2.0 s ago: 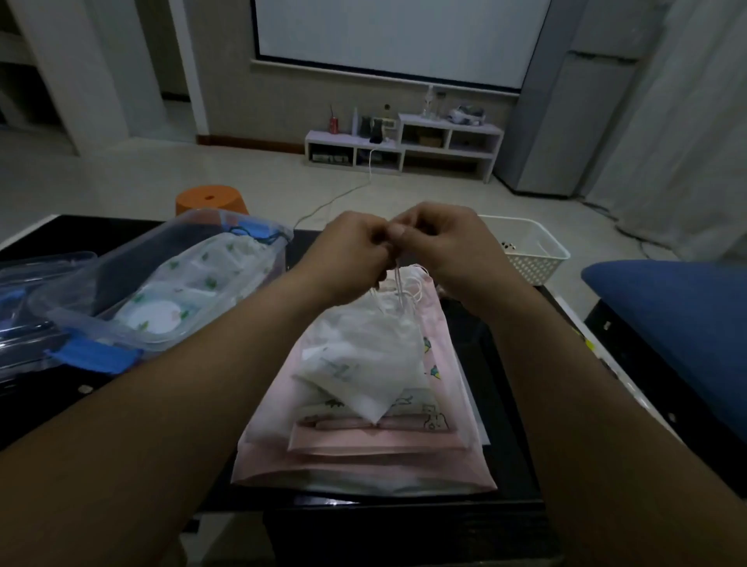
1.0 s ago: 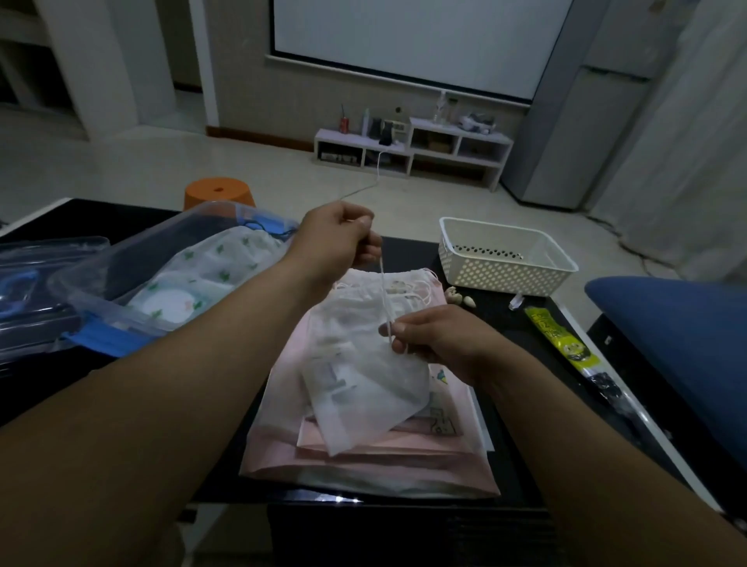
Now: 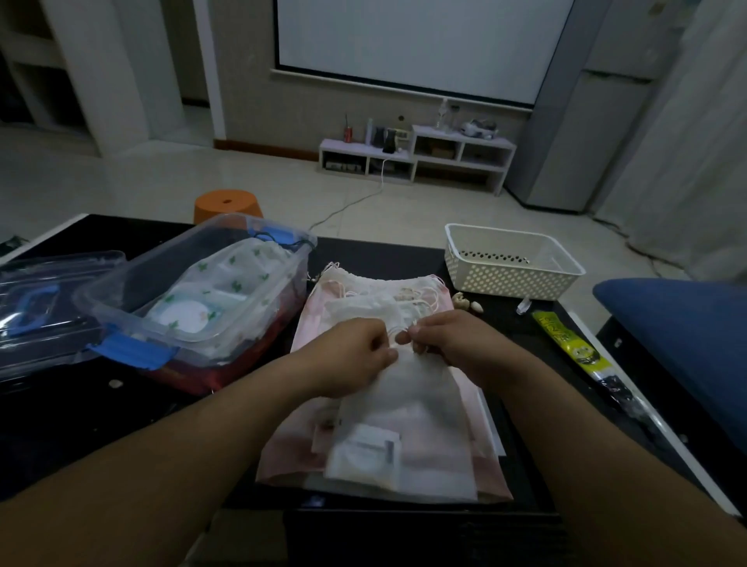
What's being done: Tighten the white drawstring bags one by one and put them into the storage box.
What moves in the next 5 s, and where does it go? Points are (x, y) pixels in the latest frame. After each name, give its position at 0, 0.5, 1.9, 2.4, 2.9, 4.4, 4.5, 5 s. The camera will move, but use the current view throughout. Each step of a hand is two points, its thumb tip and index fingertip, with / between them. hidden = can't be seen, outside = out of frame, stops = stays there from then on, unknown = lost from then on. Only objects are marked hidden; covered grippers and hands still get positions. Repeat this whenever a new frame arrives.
white drawstring bag with small packet: (402, 427) (395, 423) (394, 415) (392, 417) (390, 417) (380, 346) (354, 314) (207, 300)
left hand: (399, 346)/(379, 354) (400, 322)/(389, 332) (409, 343)/(407, 338) (397, 341)/(387, 345) (403, 338)/(393, 346) (346, 250)/(349, 261) (318, 212)/(311, 205) (192, 251)/(208, 250)
right hand: (411, 329)/(403, 351) (408, 326)/(402, 344) (409, 337)/(404, 335) (401, 333)/(395, 331) (403, 329)/(399, 330) (399, 297)/(390, 310) (384, 271)/(370, 283) (243, 254)/(257, 236)

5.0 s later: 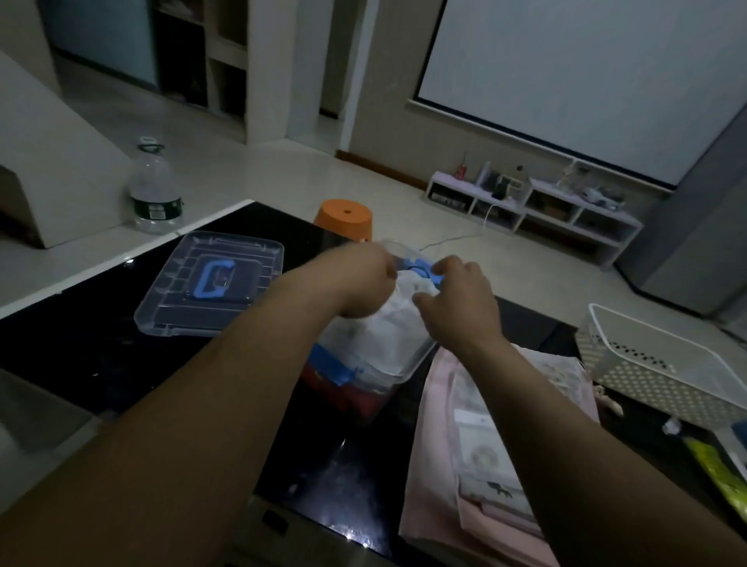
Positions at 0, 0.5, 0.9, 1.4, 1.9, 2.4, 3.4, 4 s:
white drawstring bag with packaged ring: (490, 438) (490, 438) (522, 434) (568, 441) (587, 456) (589, 441) (605, 412) (620, 477)
left hand: (390, 280)/(396, 279) (530, 311)/(535, 318) (490, 392)/(472, 360) (529, 362)/(539, 370) (549, 349)/(559, 361) (498, 294)/(517, 301) (458, 266)/(476, 275) (505, 244)/(523, 259)
right hand: (417, 289)/(430, 275) (577, 355)/(564, 352) (541, 404)/(538, 418) (615, 380)/(579, 373) (627, 367)/(611, 374) (699, 387)/(670, 381) (730, 419)/outside (714, 363)/(674, 366)

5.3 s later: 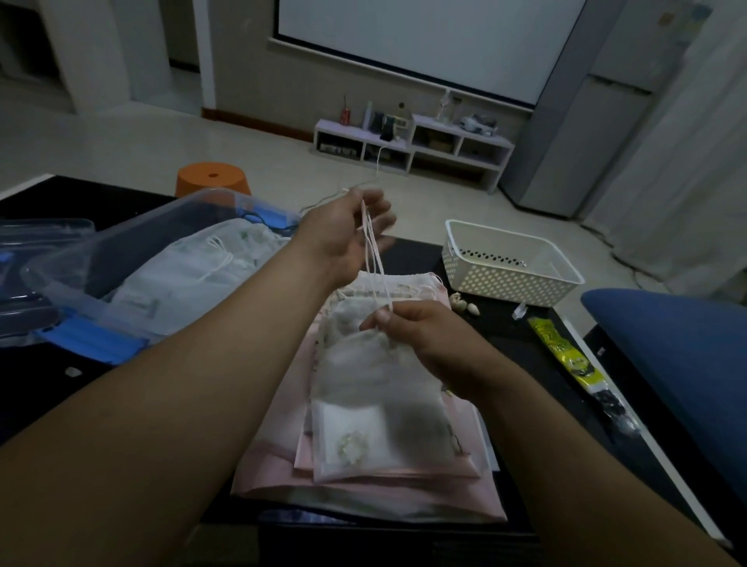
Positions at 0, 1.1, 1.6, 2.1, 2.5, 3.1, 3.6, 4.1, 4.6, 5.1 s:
white drawstring bag with packaged ring: (379, 407) (381, 420) (356, 430) (369, 411) (369, 410) (371, 408) (378, 413) (377, 412) (393, 393) (384, 393)
left hand: (361, 191)/(384, 202) (405, 287)/(406, 296) (397, 297)/(390, 321) (399, 320)/(385, 331) (389, 314)/(385, 334) (403, 328)/(397, 322) (394, 331)/(377, 340) (392, 332)/(376, 343) (369, 315)/(359, 329) (365, 310)/(349, 330)
right hand: (384, 310)/(365, 328) (402, 327)/(396, 337) (385, 324)/(370, 335) (402, 330)/(397, 329) (397, 319)/(392, 317) (405, 322)/(402, 317) (402, 322)/(395, 322) (396, 321)/(391, 322) (423, 305)/(421, 317) (420, 302)/(413, 313)

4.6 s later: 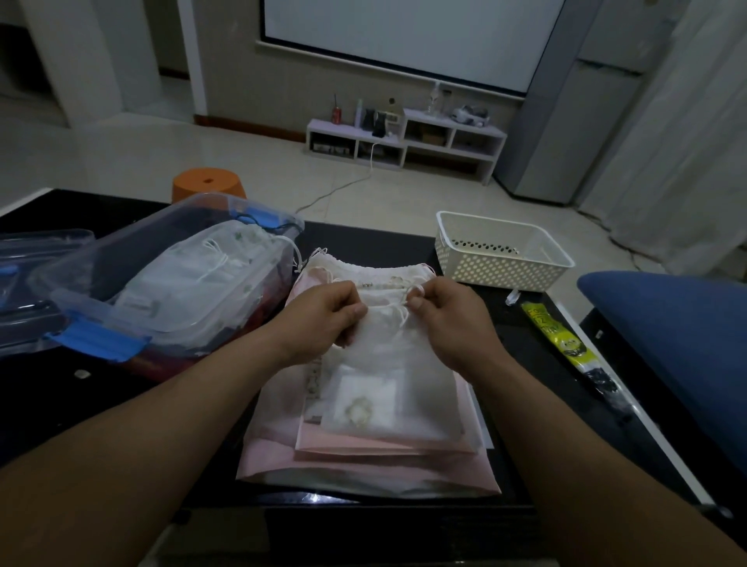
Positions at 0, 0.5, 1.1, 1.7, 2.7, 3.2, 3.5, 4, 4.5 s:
white drawstring bag with packaged ring: (388, 380) (378, 379) (375, 355) (189, 237) (190, 298) (187, 279) stops
white drawstring bag with pink item: hidden hidden hidden (349, 352) (349, 352) (349, 352) (376, 339) (376, 343) (368, 339)
left hand: (361, 306)/(352, 320) (356, 301)/(342, 321) (356, 268)/(347, 294) (138, 192)/(141, 199) (178, 257)/(192, 265) (334, 269)/(344, 249) (342, 320)/(331, 313) (356, 289)/(353, 308) (341, 245)/(369, 255)
right hand: (412, 294)/(410, 306) (409, 291)/(403, 302) (398, 287)/(386, 299) (263, 195)/(265, 207) (213, 245)/(205, 223) (434, 265)/(425, 260) (422, 323)/(414, 330) (405, 309)/(406, 323) (418, 277)/(406, 277)

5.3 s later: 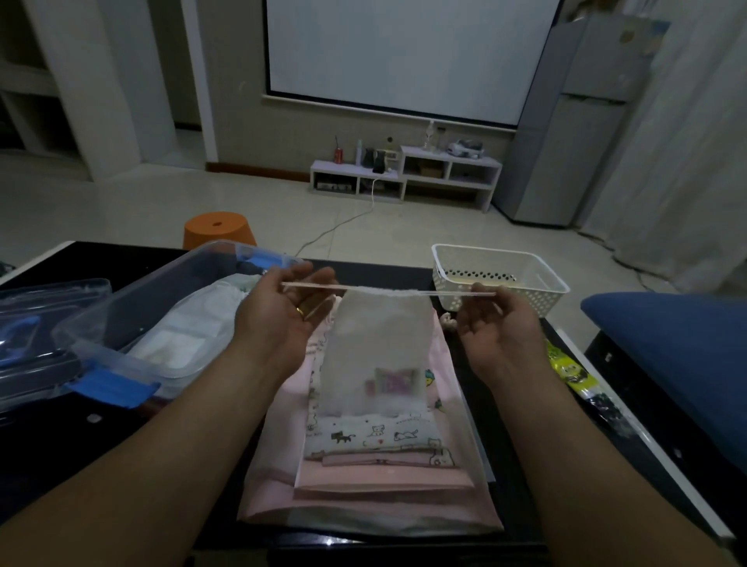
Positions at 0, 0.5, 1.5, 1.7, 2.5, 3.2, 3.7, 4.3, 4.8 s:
white drawstring bag with pink item: (376, 353) (395, 332) (347, 417) (347, 415) (360, 469) (345, 471) (349, 463) (340, 454) (336, 450)
left hand: (285, 265)/(313, 267) (247, 250)/(272, 255) (378, 253)/(392, 277) (358, 242)/(374, 260) (304, 269)/(324, 274) (315, 235)/(342, 240) (330, 240)/(353, 246) (369, 313)/(359, 333) (358, 351)/(357, 362)
right hand: (487, 289)/(477, 287) (543, 293)/(538, 285) (406, 250)/(392, 256) (372, 322)/(356, 320) (352, 359)/(347, 375) (341, 358)/(335, 377) (353, 357)/(351, 374) (361, 348)/(358, 366) (359, 342)/(353, 359)

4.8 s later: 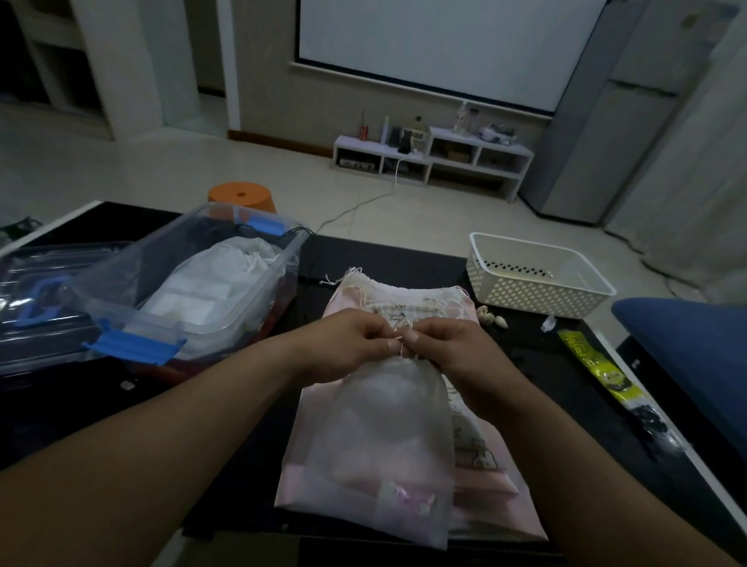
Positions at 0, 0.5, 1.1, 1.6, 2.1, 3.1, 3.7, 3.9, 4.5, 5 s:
white drawstring bag with pink item: (383, 447) (391, 436) (411, 442) (407, 431) (410, 429) (419, 437) (430, 454) (407, 447) (409, 434) (418, 428)
left hand: (404, 343)/(400, 353) (403, 312)/(402, 330) (391, 319)/(379, 341) (422, 342)/(408, 344) (419, 332)/(415, 350) (419, 345)/(406, 355) (407, 353)/(405, 361) (408, 348)/(405, 359) (391, 341)/(379, 352) (401, 327)/(396, 358)
right hand: (406, 333)/(399, 351) (421, 324)/(415, 340) (429, 336)/(424, 343) (419, 329)/(414, 336) (424, 327)/(420, 329) (423, 331)/(419, 332) (411, 341)/(404, 336) (415, 340)/(408, 337) (430, 331)/(425, 340) (438, 327)/(433, 337)

